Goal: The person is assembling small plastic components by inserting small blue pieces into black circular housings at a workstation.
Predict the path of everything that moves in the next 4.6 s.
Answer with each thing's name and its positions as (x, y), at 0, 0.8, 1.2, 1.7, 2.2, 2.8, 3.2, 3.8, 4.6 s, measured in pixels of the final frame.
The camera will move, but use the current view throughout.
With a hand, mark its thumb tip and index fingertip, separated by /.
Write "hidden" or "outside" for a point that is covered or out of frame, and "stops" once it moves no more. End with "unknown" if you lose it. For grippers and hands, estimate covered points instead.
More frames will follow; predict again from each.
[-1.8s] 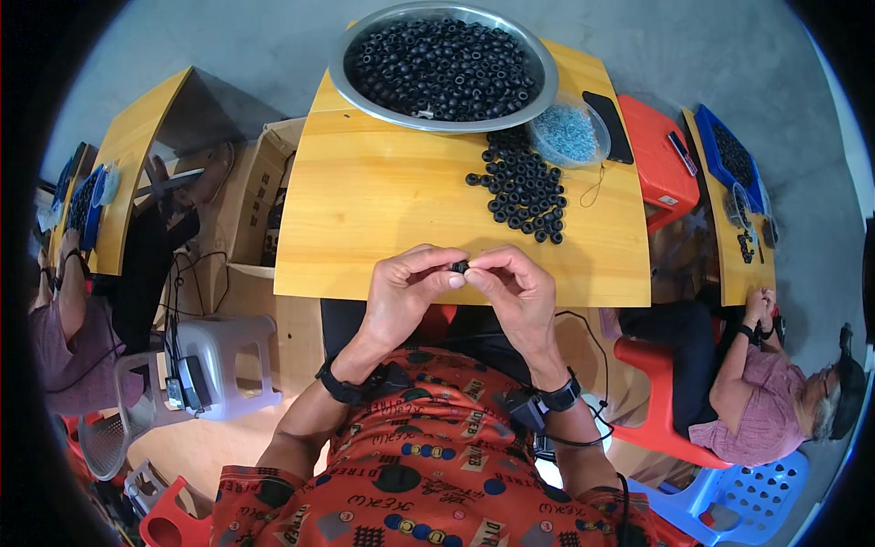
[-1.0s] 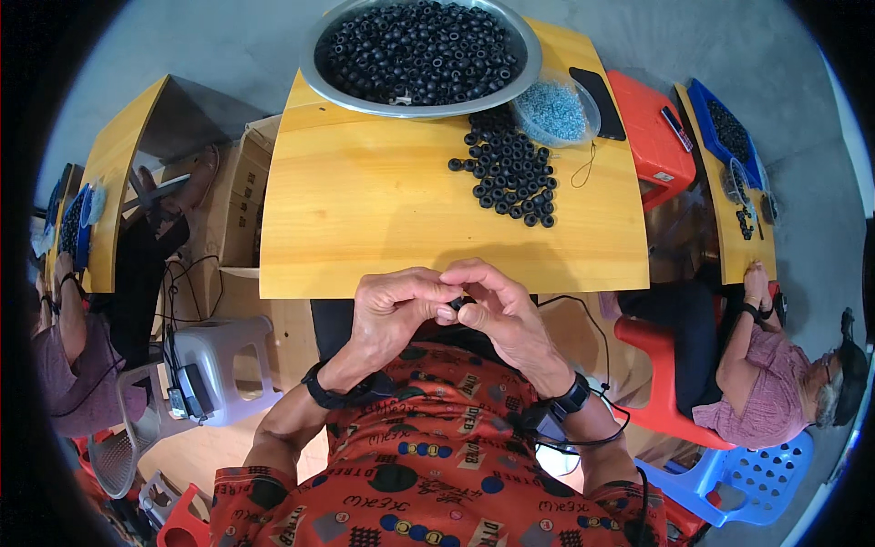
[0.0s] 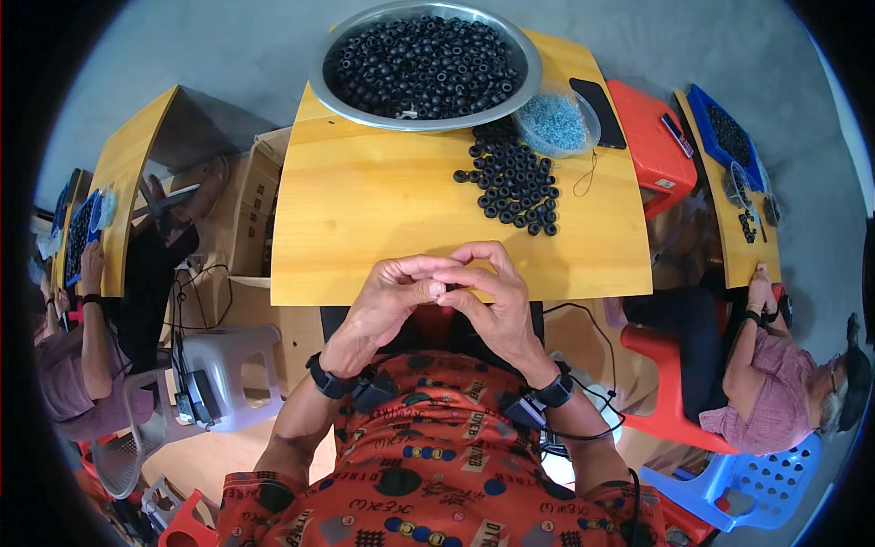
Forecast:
black circular housing: (448, 287) (441, 278) (437, 273) (441, 279) (446, 273) (441, 280) (442, 273) (441, 295) (450, 296)
left hand: (439, 289)/(453, 268) (427, 272)/(434, 253) (426, 281)/(438, 259) (425, 284)/(442, 261) (432, 280)/(434, 258) (429, 285)/(430, 273) (430, 281)/(431, 270) (424, 297)/(445, 282) (436, 299)/(457, 290)
right hand: (438, 303)/(437, 279) (441, 283)/(441, 267) (449, 284)/(454, 253) (447, 291)/(445, 267) (448, 282)/(454, 266) (439, 295)/(449, 273) (441, 288)/(452, 268) (449, 302)/(446, 280) (447, 306)/(451, 286)

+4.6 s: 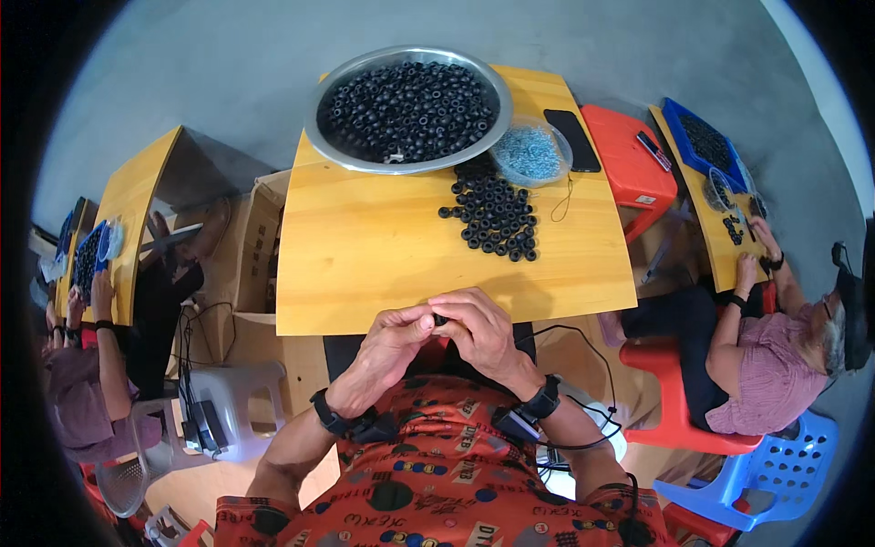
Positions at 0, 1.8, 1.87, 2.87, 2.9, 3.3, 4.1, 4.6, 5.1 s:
black circular housing: (439, 319) (393, 269) (391, 270) (413, 269) (419, 270) (421, 278) (427, 281) (414, 279) (422, 282)
black smartphone with strap: (573, 141) (564, 130) (573, 132) (620, 147) stops
left hand: (425, 321)/(445, 314) (382, 274)/(397, 269) (379, 276)/(395, 271) (398, 279)/(414, 272) (405, 279)/(422, 272) (409, 287)/(423, 273) (419, 287)/(436, 275) (406, 290)/(417, 278) (425, 298)/(422, 278)
right hand: (437, 328)/(438, 309) (556, 159)/(583, 136) (569, 161)/(594, 137) (522, 237)/(525, 220) (488, 268)/(490, 250) (436, 299)/(435, 267) (433, 291)/(429, 265) (434, 296)/(433, 268) (438, 301)/(432, 291)

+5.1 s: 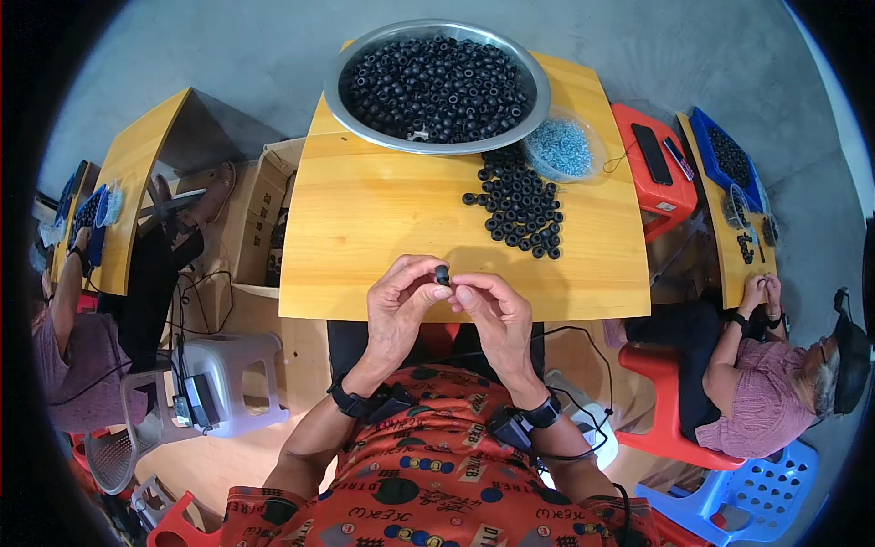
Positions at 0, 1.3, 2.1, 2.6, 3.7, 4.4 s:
black circular housing: (442, 275) (454, 276) (447, 280) (449, 284) (444, 285) (450, 296)
left hand: (444, 293)/(443, 270) (448, 292)/(451, 266) (449, 301)/(448, 273) (442, 297)/(448, 274) (431, 294)/(442, 276) (433, 303)/(449, 287)
right hand: (457, 296)/(451, 284) (469, 288)/(467, 277) (471, 290)/(465, 284) (465, 289)/(461, 284) (452, 288)/(453, 285) (464, 291)/(438, 288)

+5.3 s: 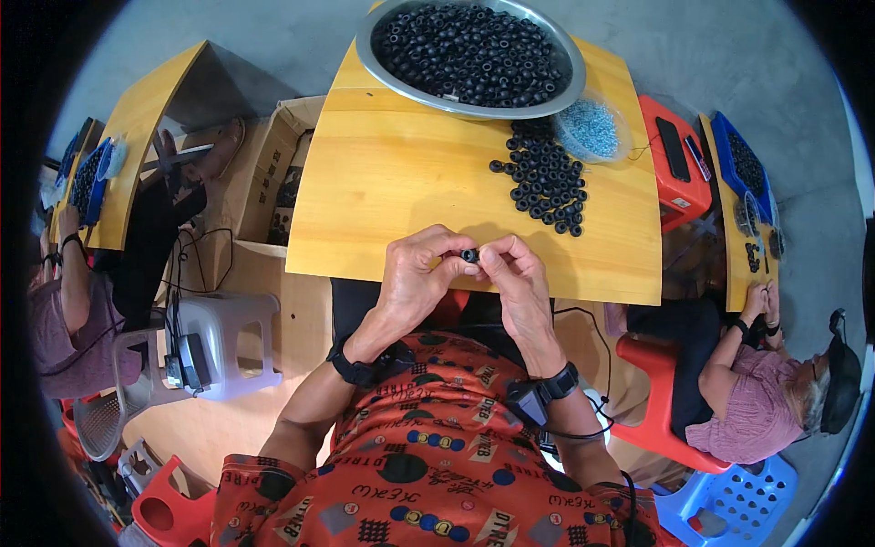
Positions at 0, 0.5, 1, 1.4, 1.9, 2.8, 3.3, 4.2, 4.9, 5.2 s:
black circular housing: (470, 254) (469, 261) hidden hidden hidden (459, 263) (432, 242) (387, 207) hidden hidden
left hand: (465, 265)/(469, 247) (460, 267)/(470, 250) (467, 293)/(489, 274) (471, 295)/(490, 277) (471, 276)/(492, 256) (449, 271)/(464, 248) (441, 291)/(456, 270) (389, 221)/(391, 203) (364, 187)/(352, 161) (449, 211)/(450, 194)
right hand: (483, 254)/(479, 258) (481, 259)/(472, 247) (491, 286)/(476, 263) (494, 285)/(478, 267) (494, 264)/(483, 242) (471, 264)/(442, 272) (459, 282)/(432, 282) (499, 251)/(449, 257) (601, 212)/(598, 206) (596, 188)/(596, 173)

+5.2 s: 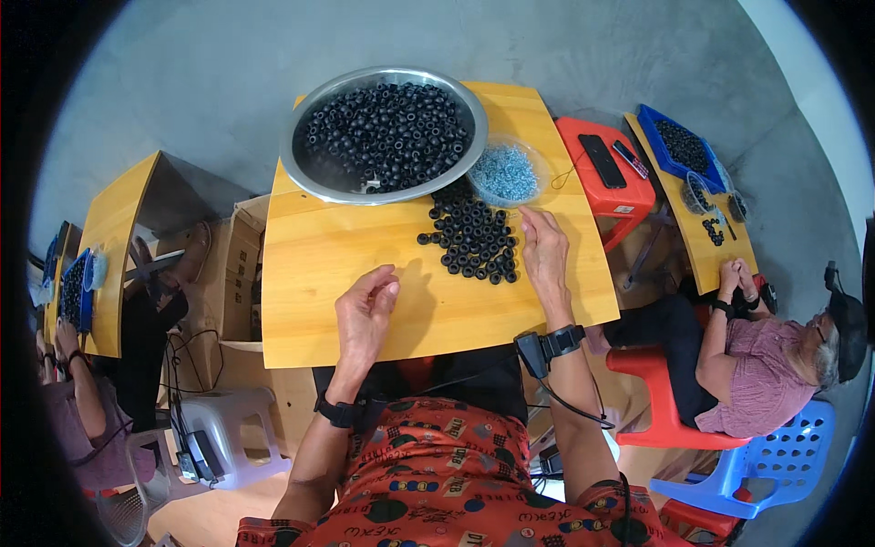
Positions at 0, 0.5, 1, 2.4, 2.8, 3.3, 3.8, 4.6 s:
black circular housing: (436, 238) (431, 235) (411, 264) (418, 294) (421, 301) (426, 309) (471, 299) (482, 276)
left hand: (389, 289)/(388, 272) (413, 257)/(415, 232) (409, 276)/(409, 261) (415, 306)/(421, 288) (418, 318)/(423, 302) (414, 318)/(421, 300) (375, 268)/(385, 250) (360, 175)/(377, 167)
right hand: (523, 227)/(519, 213) (518, 231)/(515, 226) (483, 278)/(478, 266) (432, 300)/(435, 295) (429, 308)/(434, 305) (426, 322)/(432, 302) (464, 311)/(469, 297) (484, 295)/(488, 283)

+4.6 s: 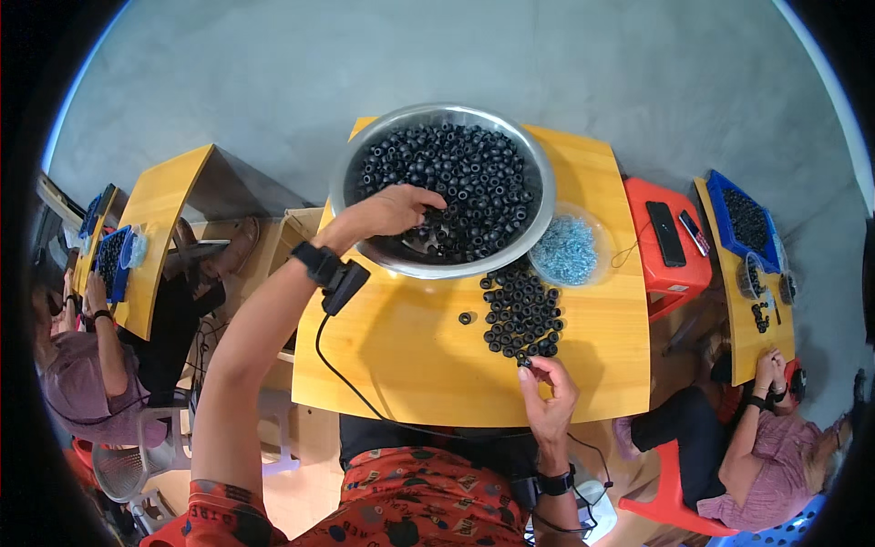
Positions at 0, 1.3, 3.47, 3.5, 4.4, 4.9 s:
black circular housing: (524, 361) (523, 359) (522, 350) (522, 348) stops
handful of black housings: hidden (404, 210) (469, 242) (468, 241) hidden hidden
left hand: (416, 223)/(435, 216) (395, 224)/(409, 214) (489, 253)/(479, 250) (488, 251)/(479, 248) (461, 295)/(447, 297) (470, 283)/(459, 275)
right hand: (521, 374)/(528, 363) (520, 371)/(524, 361) (518, 362)/(524, 353) (518, 362)/(524, 353) (512, 357)/(517, 347) (516, 355)/(521, 346)

